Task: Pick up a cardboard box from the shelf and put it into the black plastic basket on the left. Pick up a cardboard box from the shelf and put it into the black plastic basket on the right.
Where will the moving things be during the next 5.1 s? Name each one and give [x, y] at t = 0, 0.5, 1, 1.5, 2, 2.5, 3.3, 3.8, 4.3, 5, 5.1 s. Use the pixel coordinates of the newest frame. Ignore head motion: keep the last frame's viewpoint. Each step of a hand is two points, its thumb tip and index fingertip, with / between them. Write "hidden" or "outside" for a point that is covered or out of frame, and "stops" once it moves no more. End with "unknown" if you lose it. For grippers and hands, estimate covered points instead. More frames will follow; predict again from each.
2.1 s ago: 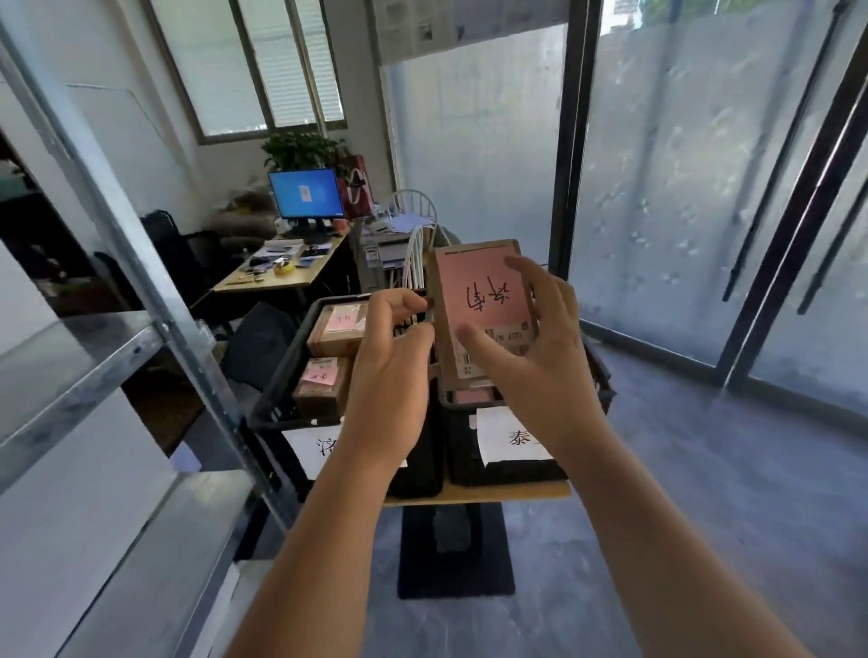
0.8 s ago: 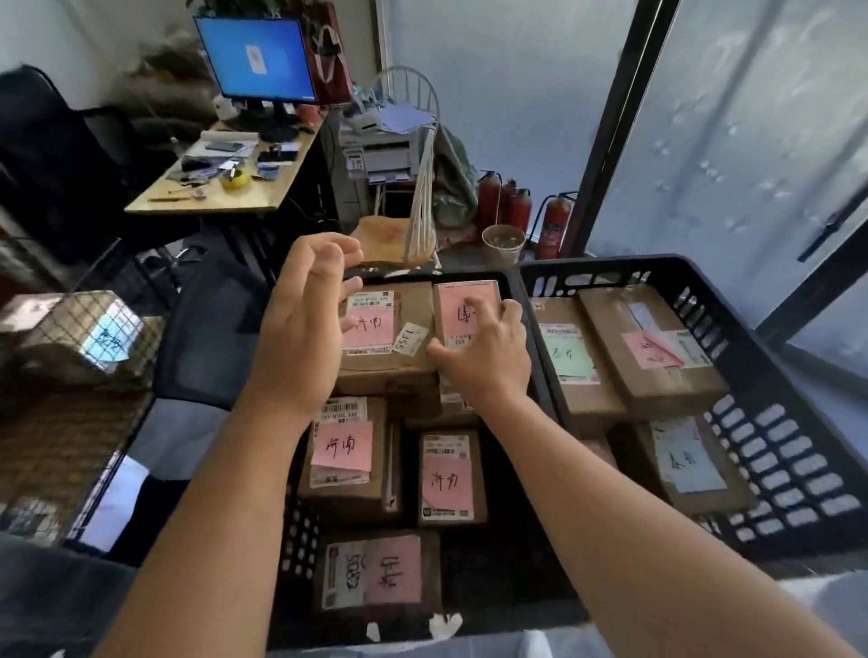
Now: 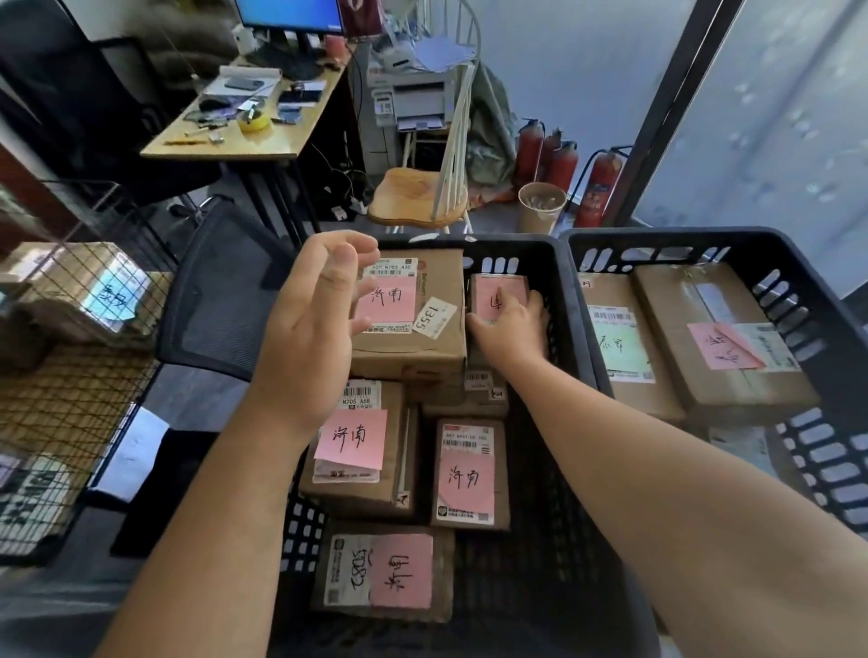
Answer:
left hand: [335, 243]/[375, 244] [370, 208]/[381, 182] [626, 329]/[470, 123] unknown
right hand: [470, 311]/[505, 284] [472, 214]/[510, 114] [701, 346]/outside unknown

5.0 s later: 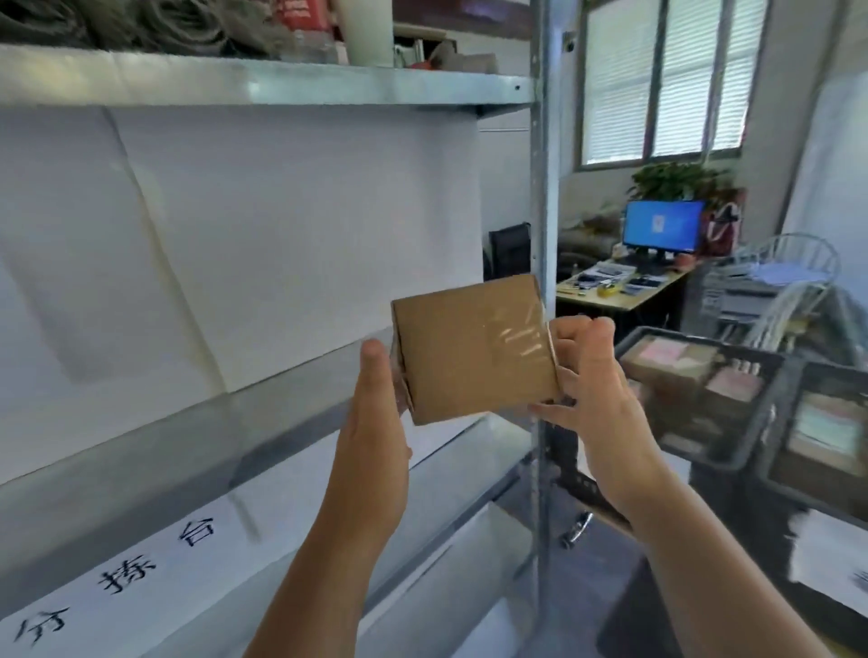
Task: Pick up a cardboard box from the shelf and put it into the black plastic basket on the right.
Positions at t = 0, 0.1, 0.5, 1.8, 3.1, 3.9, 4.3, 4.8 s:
cardboard box with blue 泰安 note: [475, 349] [529, 357] [631, 316] outside [834, 483] outside outside hidden
left hand: [373, 348]/[408, 328] [447, 336]/[486, 329] [578, 325]/[592, 310] outside/[859, 453] [829, 508]/[832, 458] [791, 378]/[784, 358] [668, 370]/[608, 336] outside
right hand: [593, 308]/[522, 338] [647, 310]/[555, 353] [691, 336]/[682, 310] [860, 464]/outside [830, 507]/outside [830, 410]/[843, 350] [686, 387]/[683, 302] outside

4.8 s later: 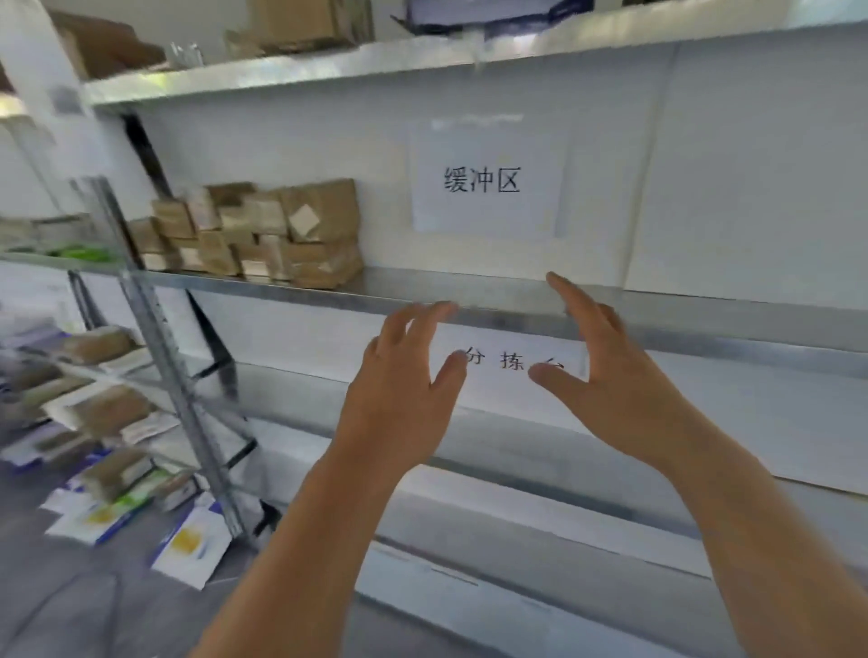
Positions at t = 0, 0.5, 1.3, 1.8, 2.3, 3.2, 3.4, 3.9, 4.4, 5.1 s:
cardboard box with pink 泰安 note and white sticker: [323, 210] [323, 210] [307, 206] [309, 189] [459, 222] hidden hidden hidden hidden hidden
left hand: [459, 347]/[452, 300] [282, 295]/[280, 266] [287, 205]/[278, 185] [295, 206]/[294, 180] [402, 189]/[440, 168] outside outside outside unknown
right hand: [530, 362]/[553, 266] [347, 288]/[356, 233] [300, 196]/[315, 175] [315, 183]/[328, 177] [508, 272]/[545, 189] unknown

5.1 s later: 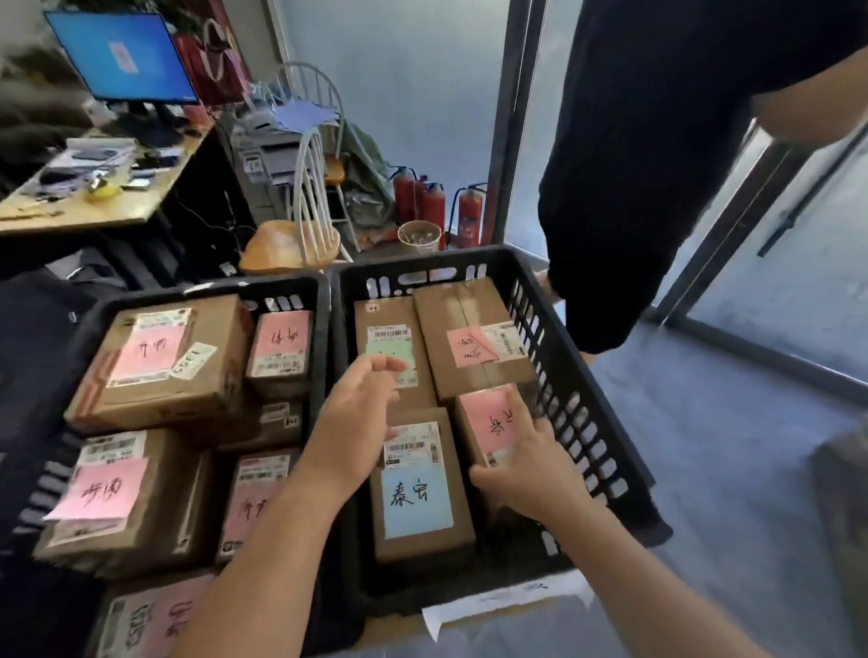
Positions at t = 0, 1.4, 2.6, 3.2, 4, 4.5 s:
left hand: [385, 369]/[411, 364] outside unknown
right hand: [470, 471]/[514, 382] [153, 414]/outside unknown

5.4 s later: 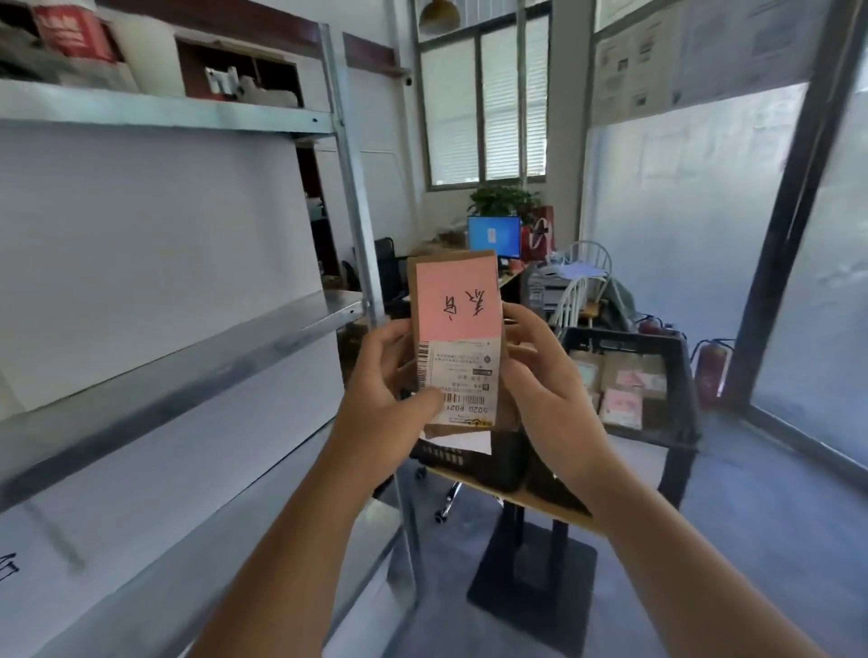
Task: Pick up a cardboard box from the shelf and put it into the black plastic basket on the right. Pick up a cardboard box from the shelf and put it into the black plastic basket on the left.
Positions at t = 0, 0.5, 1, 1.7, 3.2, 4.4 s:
narrow cardboard box with pink 泰安 note: [458, 346] [562, 314] [661, 368] [655, 389] hidden hidden
left hand: [440, 388]/[421, 323] [515, 324]/[537, 308] [569, 316]/[584, 310] [591, 315]/[606, 311] [477, 274]/[474, 258] unknown
right hand: [504, 354]/[487, 304] [525, 339]/[594, 290] [633, 384]/[680, 354] [631, 397]/[665, 391] [503, 267]/[495, 251] unknown

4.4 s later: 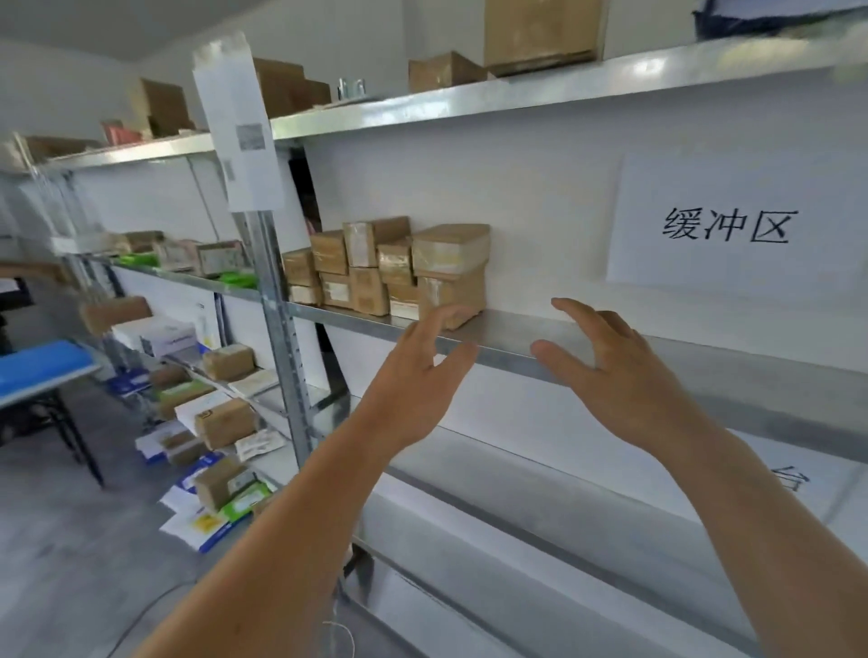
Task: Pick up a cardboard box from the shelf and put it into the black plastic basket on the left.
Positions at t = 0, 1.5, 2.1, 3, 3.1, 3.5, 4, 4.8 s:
taped cardboard box with pink 济南 note: [450, 250] [425, 213] [677, 279] hidden hidden hidden hidden hidden
left hand: [470, 337]/[467, 302] [435, 242]/[427, 192] [658, 279]/[660, 282] unknown
right hand: [542, 337]/[555, 296] [485, 243]/[497, 183] [854, 318]/[858, 329] unknown

